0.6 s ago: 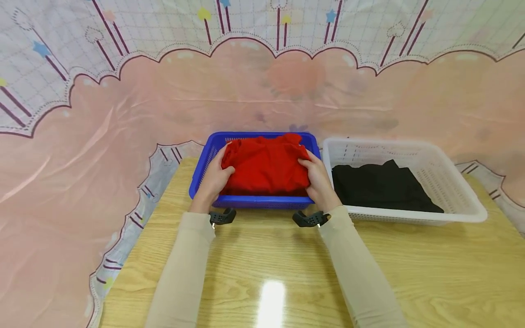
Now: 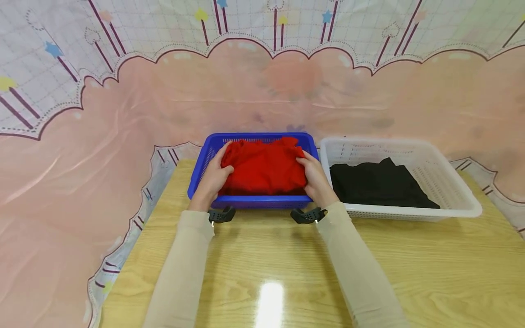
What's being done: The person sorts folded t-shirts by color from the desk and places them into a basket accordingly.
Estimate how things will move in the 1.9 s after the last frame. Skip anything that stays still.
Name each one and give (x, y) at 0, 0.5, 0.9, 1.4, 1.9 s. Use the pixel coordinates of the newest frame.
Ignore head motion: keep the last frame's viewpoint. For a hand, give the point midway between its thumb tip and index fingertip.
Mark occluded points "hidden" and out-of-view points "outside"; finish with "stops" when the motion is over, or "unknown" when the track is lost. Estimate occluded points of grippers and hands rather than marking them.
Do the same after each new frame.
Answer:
left hand: (228, 154) (232, 159) (232, 157) (235, 162) (235, 166)

